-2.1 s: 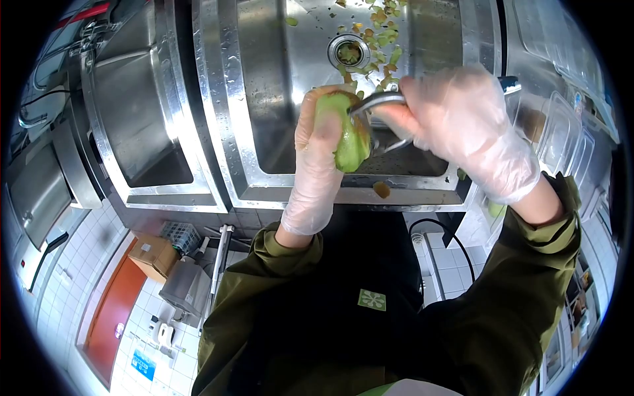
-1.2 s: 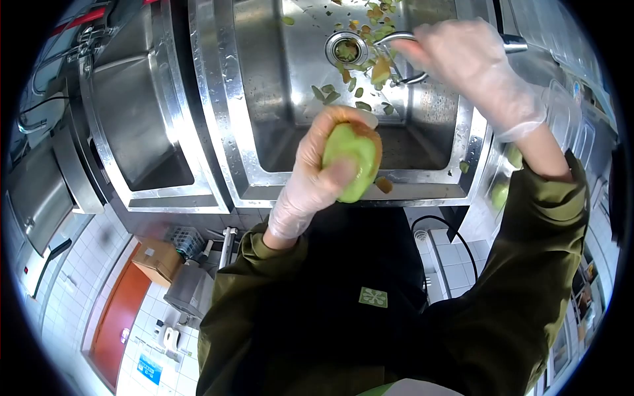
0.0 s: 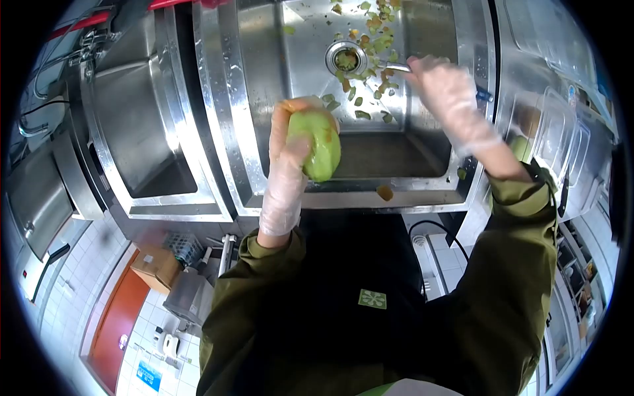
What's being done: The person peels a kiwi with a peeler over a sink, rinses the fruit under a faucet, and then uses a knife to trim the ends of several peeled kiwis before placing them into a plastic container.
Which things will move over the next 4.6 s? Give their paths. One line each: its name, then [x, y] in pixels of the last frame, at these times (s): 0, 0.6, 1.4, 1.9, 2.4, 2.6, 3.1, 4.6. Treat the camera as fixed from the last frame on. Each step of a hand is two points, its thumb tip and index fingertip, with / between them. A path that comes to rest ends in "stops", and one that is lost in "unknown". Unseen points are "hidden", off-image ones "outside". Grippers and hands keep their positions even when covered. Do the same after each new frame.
metal Y-shaped peeler: [411, 73] [397, 85] [366, 114] [372, 114] [395, 101] [377, 118] [394, 89] [444, 220]
kiwi fruit: [314, 144] [307, 128] [320, 127] [319, 131] [315, 137] [320, 133] [336, 164] [358, 193]
left hand: [308, 133]/[311, 103] [282, 112]/[306, 93] [297, 104]/[315, 91] [318, 112]/[312, 100] [299, 122]/[322, 112] [315, 127]/[322, 100] [327, 173]/[330, 109] [338, 192]/[343, 116]
right hand: [411, 77]/[421, 71] [398, 89]/[404, 90] [343, 111]/[381, 104] [353, 110]/[396, 107] [374, 99]/[406, 93] [358, 117]/[391, 105] [379, 79]/[407, 83] [416, 218]/[472, 214]

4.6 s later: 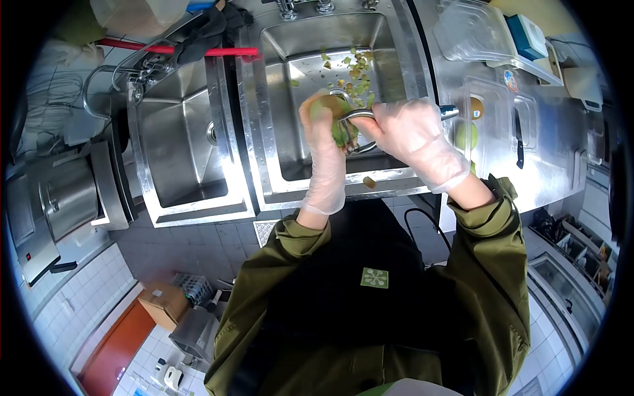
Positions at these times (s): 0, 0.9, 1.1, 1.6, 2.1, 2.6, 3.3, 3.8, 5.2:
metal Y-shaped peeler: [371, 125] [364, 107] [363, 103] [380, 82] [362, 107] [371, 100] [381, 76] [377, 88] [362, 113]
kiwi fruit: [332, 119] [329, 113] [331, 113] [337, 118] [339, 125] [332, 131] [346, 151] [316, 128] [322, 127]
left hand: [322, 107]/[324, 96] [318, 95]/[323, 87] [318, 94]/[317, 84] [323, 97]/[330, 90] [330, 109]/[335, 98] [328, 118]/[333, 107] [346, 154]/[349, 122] [312, 128]/[316, 108] [328, 122]/[320, 109]
right hand: [356, 122]/[386, 123] [351, 108]/[382, 99] [352, 104]/[377, 95] [365, 78]/[400, 84] [353, 110]/[382, 98] [357, 97]/[387, 95] [367, 72]/[392, 72] [377, 88]/[391, 86] [355, 108]/[377, 111]

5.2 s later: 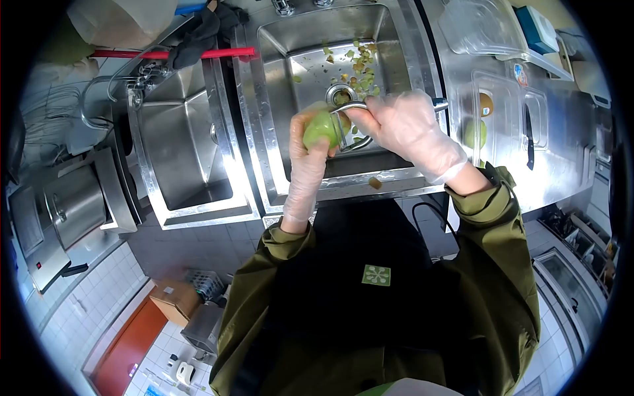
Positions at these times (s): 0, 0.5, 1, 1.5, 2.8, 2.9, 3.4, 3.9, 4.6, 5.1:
metal Y-shaped peeler: [363, 119] [392, 104] [361, 121] [359, 113] [432, 179] [432, 175] [452, 177] [424, 146] [336, 124] [369, 96]
kiwi fruit: [323, 131] [308, 143] [316, 136] [314, 135] [487, 159] [487, 155] [487, 155] [487, 155] hidden hidden
kiwi fruit: [483, 104] [483, 104] [483, 104] [483, 104] [483, 104] [483, 104] [502, 109] [361, 98] [296, 134] [312, 136]
left hand: [327, 130]/[319, 115] [292, 156]/[298, 121] [319, 140]/[307, 116] [308, 137]/[311, 115] [503, 168]/[497, 146] [514, 155]/[507, 131] [515, 126]/[505, 98] [338, 84]/[360, 75] [283, 129]/[281, 115] [300, 126]/[297, 118]
right hand: [355, 114]/[379, 116] [382, 97]/[409, 111] [353, 116]/[385, 115] [350, 109]/[381, 109] [427, 181]/[429, 180] [429, 180]/[431, 180] [460, 182]/[452, 185] [428, 134]/[416, 146] [321, 125]/[358, 110] [358, 90]/[384, 86]

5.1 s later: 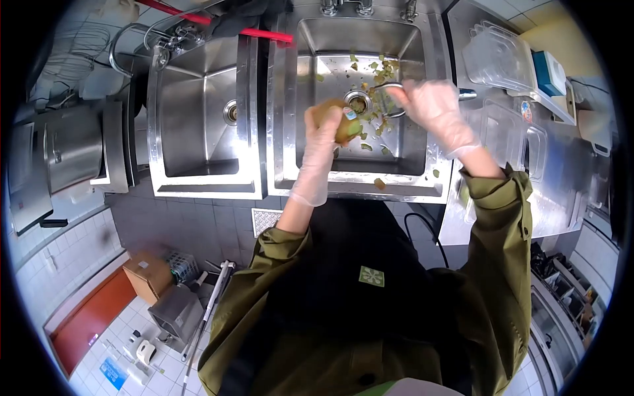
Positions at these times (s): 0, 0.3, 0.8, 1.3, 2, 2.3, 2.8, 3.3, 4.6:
metal Y-shaped peeler: [398, 97] [372, 122] [392, 87] [367, 121] [380, 110] [371, 113] [387, 109] [378, 119] [384, 100]
kiwi fruit: [340, 122] [337, 121] [352, 140] [336, 124] [333, 124] [340, 123] [331, 114] [343, 115] [327, 105]
left hand: [336, 107]/[329, 103] [331, 106]/[331, 103] [354, 130]/[349, 120] [333, 109]/[329, 111] [325, 112]/[333, 109] [337, 113]/[340, 106] [312, 98]/[331, 95] [334, 97]/[334, 92] [317, 89]/[318, 89]
right hand: [391, 90]/[412, 92] [363, 122]/[386, 112] [386, 86]/[403, 91] [362, 119]/[379, 113] [371, 106]/[390, 104] [366, 107]/[386, 109] [382, 103]/[401, 109] [368, 116]/[390, 116] [376, 95]/[399, 98]

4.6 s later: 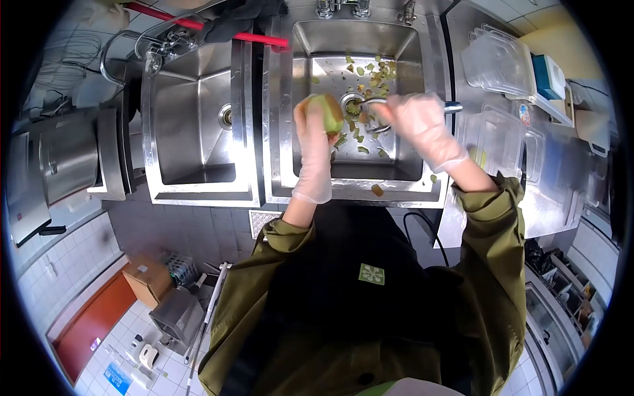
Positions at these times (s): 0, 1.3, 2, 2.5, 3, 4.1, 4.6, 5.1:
metal Y-shaped peeler: [382, 111] [381, 110] [375, 124] [392, 118] [373, 137] [387, 132] [409, 87] [381, 128]
kiwi fruit: [324, 116] [342, 130] [342, 124] [334, 126] [358, 129] [346, 129] [362, 139] [350, 126]
left hand: [314, 101]/[315, 99] [346, 125]/[342, 109] [342, 116]/[336, 105] [316, 113]/[340, 112] [350, 112]/[356, 105] [342, 119]/[336, 105] [362, 129]/[355, 112] [349, 113]/[344, 104]
right hand: [374, 106]/[398, 109] [372, 106]/[393, 106] [368, 122]/[391, 120] [384, 109]/[402, 127] [370, 129]/[379, 135] [379, 132]/[401, 126] [404, 83]/[421, 86] [372, 126]/[397, 120]

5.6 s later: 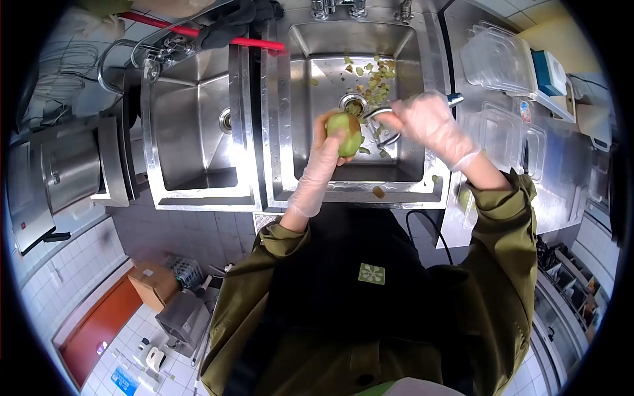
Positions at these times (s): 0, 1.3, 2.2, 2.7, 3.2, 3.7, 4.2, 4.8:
metal Y-shaped peeler: [386, 121] [376, 132] [395, 107] [384, 120] [378, 141] [386, 141] [403, 114] [382, 136]
kiwi fruit: [344, 135] [349, 140] [336, 145] [341, 158] [353, 136] [350, 133] [341, 140] [351, 135]
left hand: [341, 128]/[338, 115] [342, 133]/[346, 112] [332, 139]/[335, 122] [331, 146]/[343, 130] [331, 120]/[341, 104] [351, 119]/[347, 110] [344, 130]/[326, 111] [352, 125]/[346, 109]
right hand: [380, 118]/[401, 113] [367, 127]/[392, 126] [385, 102]/[408, 108] [377, 117]/[400, 121] [371, 128]/[364, 149] [381, 134]/[399, 141] [398, 111]/[420, 119] [372, 135]/[396, 131]

